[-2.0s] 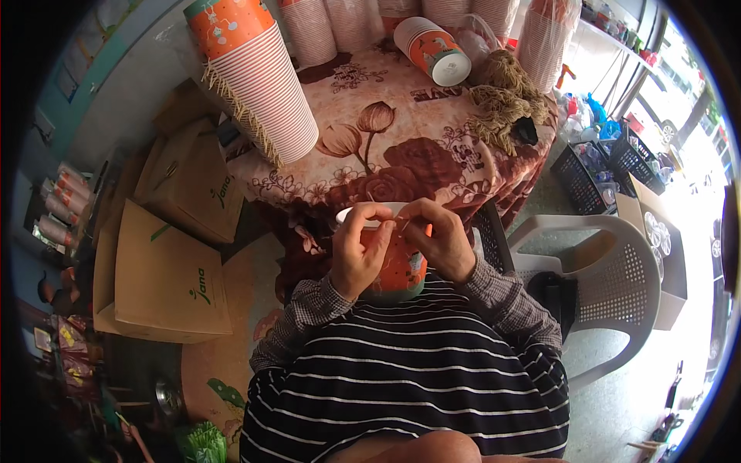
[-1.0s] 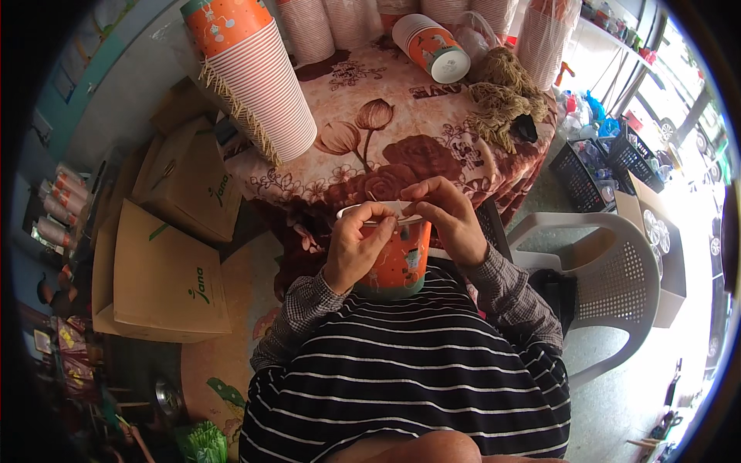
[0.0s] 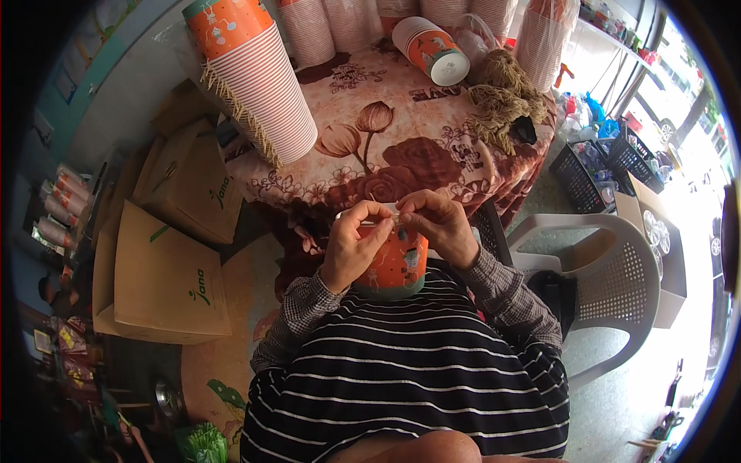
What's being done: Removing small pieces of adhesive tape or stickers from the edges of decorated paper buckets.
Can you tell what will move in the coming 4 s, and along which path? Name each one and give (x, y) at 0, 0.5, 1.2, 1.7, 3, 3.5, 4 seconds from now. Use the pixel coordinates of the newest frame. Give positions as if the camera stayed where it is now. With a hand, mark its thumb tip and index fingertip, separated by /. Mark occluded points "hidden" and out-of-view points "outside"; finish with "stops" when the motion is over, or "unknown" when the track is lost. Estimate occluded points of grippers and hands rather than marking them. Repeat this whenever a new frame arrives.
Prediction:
right hand: (406, 217)/(406, 212) (422, 201)/(418, 200) (423, 202)/(418, 201) (414, 213)/(413, 208) (400, 221)/(400, 216) stops

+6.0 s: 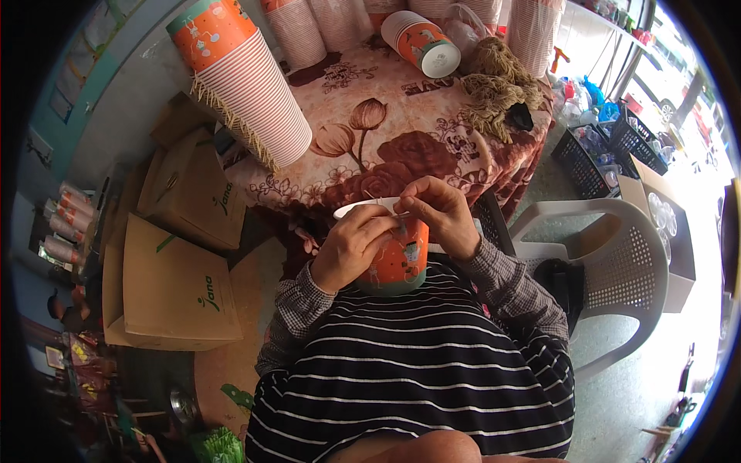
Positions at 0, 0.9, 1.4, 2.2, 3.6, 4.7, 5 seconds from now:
left hand: (390, 234)/(395, 223) (380, 213)/(379, 213) (387, 219)/(381, 209) (362, 203)/(367, 207) (372, 216)/(372, 213) (377, 216)/(372, 217) (379, 217)/(373, 220)
right hand: (409, 200)/(405, 197) (394, 224)/(391, 204) (397, 219)/(396, 202) (391, 221)/(389, 204) (399, 207)/(400, 206) (400, 202)/(400, 204) (406, 196)/(404, 200)

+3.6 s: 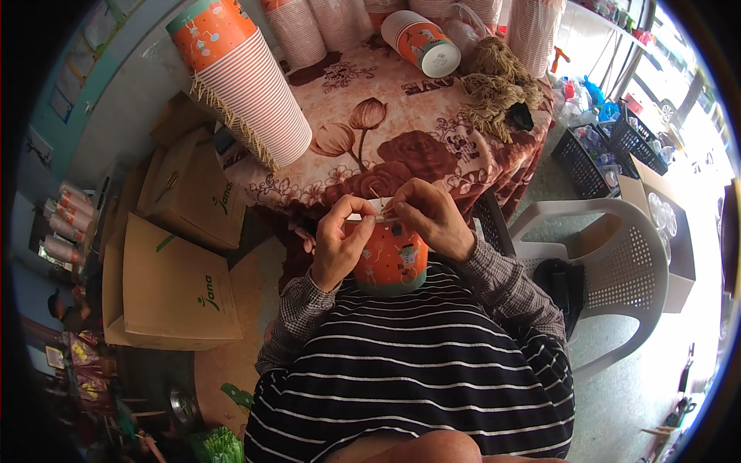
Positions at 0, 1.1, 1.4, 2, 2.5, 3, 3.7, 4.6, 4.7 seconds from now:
left hand: (372, 216)/(372, 213) (377, 216)/(372, 217) (379, 217)/(372, 220) (384, 217)/(381, 209) (380, 213)/(376, 210) (381, 212)/(380, 208) (382, 215)/(380, 211) stops
right hand: (399, 206)/(400, 206) (400, 202)/(400, 204) (406, 195)/(403, 200) (400, 214)/(397, 197) (426, 179)/(428, 175) (395, 220)/(389, 202) (395, 212)/(394, 206) (401, 205)/(402, 200) (400, 205)/(401, 200)

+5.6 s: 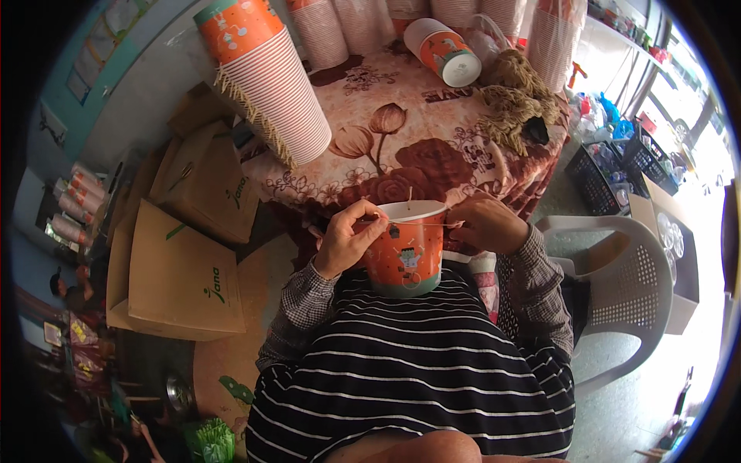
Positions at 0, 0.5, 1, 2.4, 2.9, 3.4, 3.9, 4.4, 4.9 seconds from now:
orange paper bucket with twine handle: (404, 249) (379, 250) (367, 250) (411, 127) stops
left hand: (386, 220)/(383, 217) (336, 233)/(340, 229) (318, 239)/(318, 234) (360, 128)/(341, 105) (237, 72)/(224, 81) (238, 72)/(233, 80) (263, 68)/(253, 76) (224, 90)/(218, 90) (194, 75)/(207, 73)
right hand: (456, 232)/(452, 224) (441, 264)/(423, 253) (430, 273)/(409, 252) (426, 248)/(421, 235) (422, 256)/(416, 241) (420, 254)/(414, 240) (396, 242)/(388, 229) (337, 173)/(336, 163) (317, 84)/(320, 83)

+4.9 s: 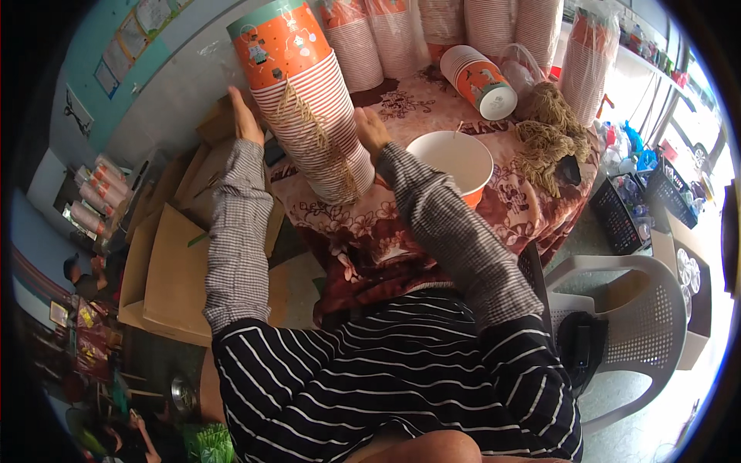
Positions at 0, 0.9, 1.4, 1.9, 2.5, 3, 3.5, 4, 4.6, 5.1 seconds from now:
tall stack of paper buckets with twine handles: (307, 110) (312, 104) (310, 108) (311, 107) (309, 107) (320, 102) (324, 102) (310, 107) (323, 109) (323, 109)
left hand: (236, 84)/(249, 82) (255, 92)/(265, 86) (247, 75)/(262, 69) (254, 73)/(264, 68) (239, 83)/(258, 73) (263, 58)/(256, 47) (282, 56)/(247, 54) (276, 133)/(278, 125) (355, 230)/(351, 217) (470, 198)/(467, 194)
right hand: (364, 108)/(366, 107) (369, 96)/(362, 101) (369, 74)/(357, 83) (370, 79)/(355, 91) (371, 96)/(358, 104) (364, 41)/(356, 43) (347, 30)/(336, 45) (339, 168)/(354, 140) (486, 207)/(489, 185) (489, 218)/(490, 202)

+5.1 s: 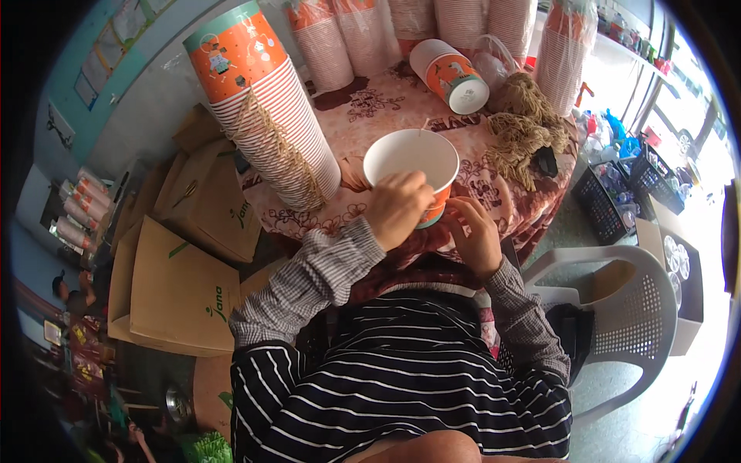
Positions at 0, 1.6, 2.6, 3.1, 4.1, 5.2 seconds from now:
orange paper bucket with twine handle: (412, 171) (235, 45) (242, 47) (248, 48) (238, 47) (238, 47)
tall stack of paper buckets with twine handles: (269, 116) (269, 116) (278, 128) (285, 129) (277, 125) (276, 123)
left hand: (430, 199)/(426, 195) (220, 88)/(223, 88) (206, 17)/(198, 6) (230, 18)/(221, 8) (282, 180)/(270, 177) (324, 180)/(268, 174)
right hand: (453, 218)/(453, 201) (445, 231)/(441, 213) (442, 233)/(440, 215) (440, 237)/(436, 218) (426, 249)/(419, 232) (427, 252)/(420, 229)

